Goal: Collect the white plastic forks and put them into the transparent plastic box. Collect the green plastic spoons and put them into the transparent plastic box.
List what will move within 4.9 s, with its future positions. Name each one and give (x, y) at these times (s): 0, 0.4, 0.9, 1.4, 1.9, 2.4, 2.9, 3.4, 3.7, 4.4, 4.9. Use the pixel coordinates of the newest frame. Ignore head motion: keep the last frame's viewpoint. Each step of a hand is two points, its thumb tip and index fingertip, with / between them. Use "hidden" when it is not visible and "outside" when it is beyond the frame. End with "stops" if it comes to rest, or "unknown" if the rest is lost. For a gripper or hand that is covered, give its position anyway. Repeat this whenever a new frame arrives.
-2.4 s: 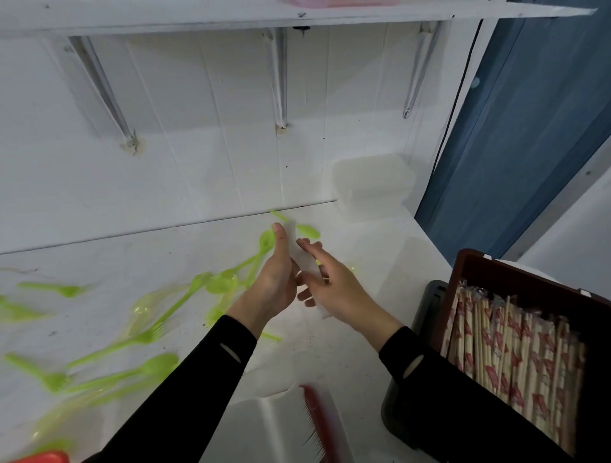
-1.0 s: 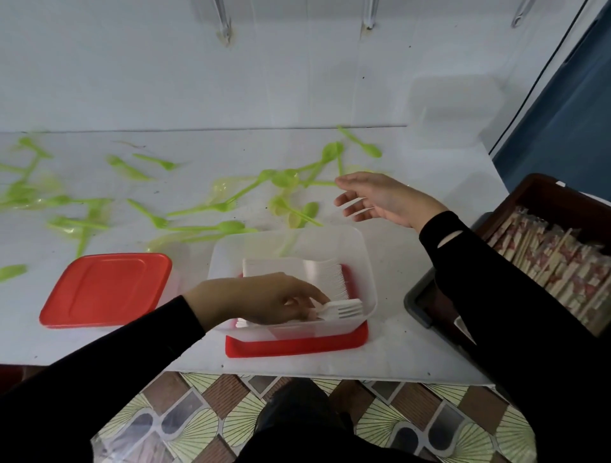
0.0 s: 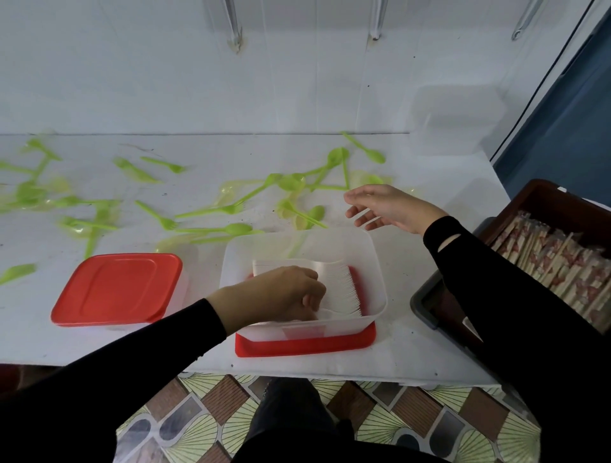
small red lid: (118, 288) (118, 288) (147, 280) (122, 268) (47, 198) (177, 312) (191, 316) stops
small translucent plastic box: (130, 304) (130, 304) (135, 296) (137, 296) (113, 230) (153, 286) (183, 297) (190, 312) stops
bunch of translucent yellow-green spoons: hidden hidden hidden hidden hidden hidden hidden hidden hidden (234, 152) (215, 158)
left hand: (309, 309)/(310, 306) (251, 215)/(256, 233) (177, 308)/(159, 256) (120, 273)/(142, 264) outside (107, 315)/(124, 309) (101, 274)/(122, 301) (167, 253)/(163, 240) (182, 232)/(176, 217) (231, 156)/(225, 154) (203, 148)/(204, 158)
right hand: (345, 197)/(344, 200) (265, 190)/(262, 191) (156, 244)/(176, 249) (130, 271)/(154, 262) (109, 238)/(126, 180) (180, 302)/(190, 254) (193, 300)/(213, 260) (259, 208)/(237, 201) (288, 226)/(272, 226) (281, 243)/(268, 232) (269, 230)/(257, 216)

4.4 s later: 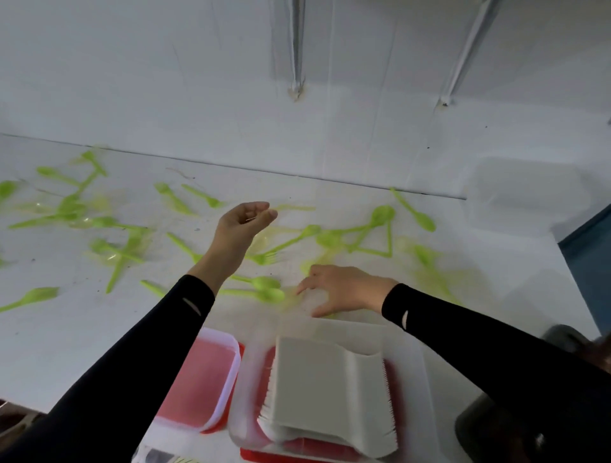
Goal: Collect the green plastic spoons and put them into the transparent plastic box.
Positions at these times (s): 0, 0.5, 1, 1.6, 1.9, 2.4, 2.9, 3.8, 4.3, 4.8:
bunch of translucent yellow-green spoons: (279, 208) (257, 211) (258, 202) (264, 195) (332, 239) (384, 213) (396, 239) (344, 200) (367, 223) (356, 225)
left hand: (275, 213)/(269, 208) (248, 200)/(246, 210) (250, 195)/(248, 197) (268, 184)/(266, 180) (342, 183)/(338, 204) (401, 202)/(394, 211) (407, 241)/(394, 236) (351, 192)/(355, 185) (389, 213)/(382, 230) (369, 184)/(380, 204)
right hand: (312, 312)/(299, 294) (300, 294)/(290, 274) (322, 270)/(314, 269) (311, 261)/(311, 257) (361, 219)/(363, 204) (464, 269)/(476, 261) (488, 230)/(492, 235) (434, 287)/(435, 281) (406, 251)/(403, 248) (369, 200)/(383, 212)

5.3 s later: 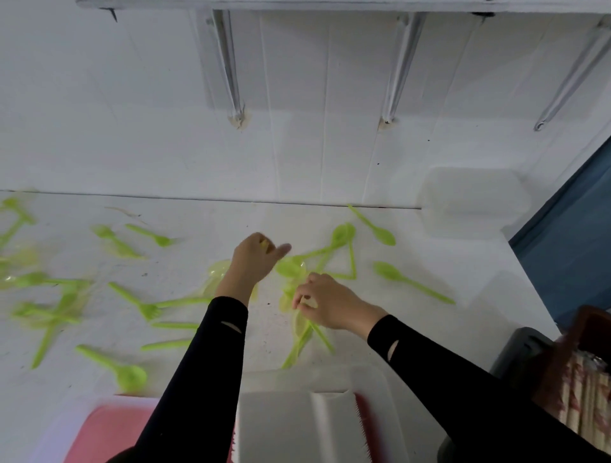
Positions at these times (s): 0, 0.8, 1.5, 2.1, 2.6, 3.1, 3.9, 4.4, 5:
bunch of translucent yellow-green spoons: (269, 248) (283, 249) (283, 257) (190, 275) (177, 270) (219, 256) (331, 280) (335, 283) (199, 310)
left hand: (286, 246)/(271, 250) (294, 247)/(286, 248) (282, 233)/(291, 228) (212, 270)/(198, 267) (182, 270)/(176, 268) (234, 220)/(226, 224) (335, 236)/(341, 239) (334, 228)/(343, 232) (193, 260)/(204, 252)
right hand: (299, 306)/(294, 306) (336, 254)/(324, 255) (320, 252)/(315, 255) (279, 261)/(286, 259) (239, 265)/(230, 269) (258, 238)/(250, 238) (334, 248)/(346, 256) (322, 240)/(311, 271) (196, 310)/(204, 290)

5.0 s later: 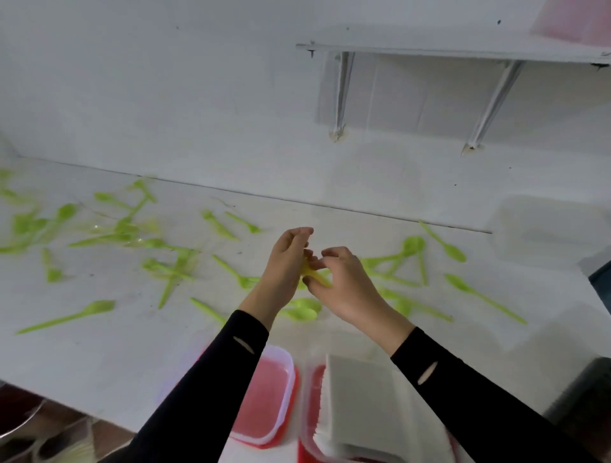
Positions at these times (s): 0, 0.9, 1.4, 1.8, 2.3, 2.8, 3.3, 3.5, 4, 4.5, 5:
bunch of translucent yellow-green spoons: (314, 274) (172, 383) (159, 391) (159, 391) hidden hidden hidden hidden hidden hidden hidden
bunch of translucent yellow-green spoons: hidden hidden hidden hidden (142, 276) (113, 252) (111, 243) (101, 239) (61, 215) (92, 226) (51, 206)
left hand: (306, 237)/(313, 232) (179, 360)/(189, 337) (132, 340)/(143, 342) (115, 274)/(117, 272) (145, 264)/(131, 278) (124, 238)/(127, 242) (108, 241)/(122, 240) (90, 218)/(108, 226) (72, 201)/(75, 206) (97, 226)/(93, 222) (63, 193)/(63, 189)
right hand: (306, 276)/(310, 263) (178, 366)/(187, 384) (171, 319)/(169, 325) (173, 269)/(175, 271) (188, 263)/(190, 264) (151, 233)/(138, 226) (118, 239)/(117, 234) (95, 231)/(111, 227) (123, 234)/(136, 236) (127, 225)/(123, 221) (147, 226)/(162, 225)

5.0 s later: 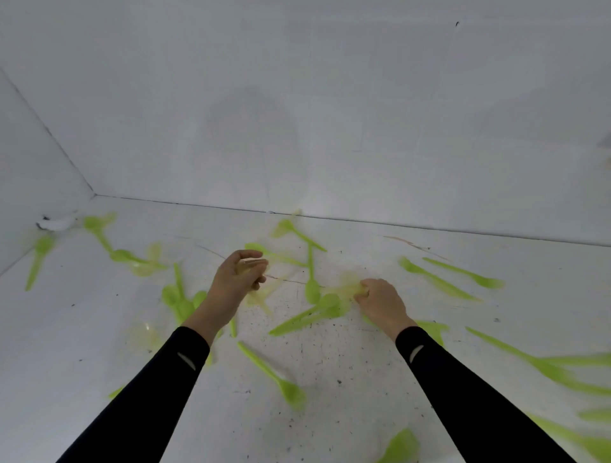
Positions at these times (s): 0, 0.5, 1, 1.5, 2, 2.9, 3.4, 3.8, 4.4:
bunch of translucent yellow-green spoons: (253, 286) (231, 286) (234, 325) (158, 329) (114, 338) (108, 298) (125, 270) (96, 235) (170, 234)
small bunch of translucent yellow-green spoons: hidden hidden hidden (251, 285) (252, 302) (165, 254) (156, 244) (156, 231) (208, 206)
left hand: (264, 265)/(261, 259) (223, 256)/(227, 253) (263, 313)/(255, 299) (171, 293)/(174, 292) (127, 326)/(119, 324) (91, 266)/(105, 263) (131, 270)/(119, 270) (100, 222)/(102, 229) (173, 231)/(174, 232)
right hand: (358, 292)/(362, 285) (327, 273)/(328, 265) (258, 284)/(257, 278) (252, 288)/(258, 286) (257, 302)/(253, 297) (162, 252)/(171, 258) (148, 247)/(162, 241) (152, 238)/(157, 233) (187, 202)/(195, 210)

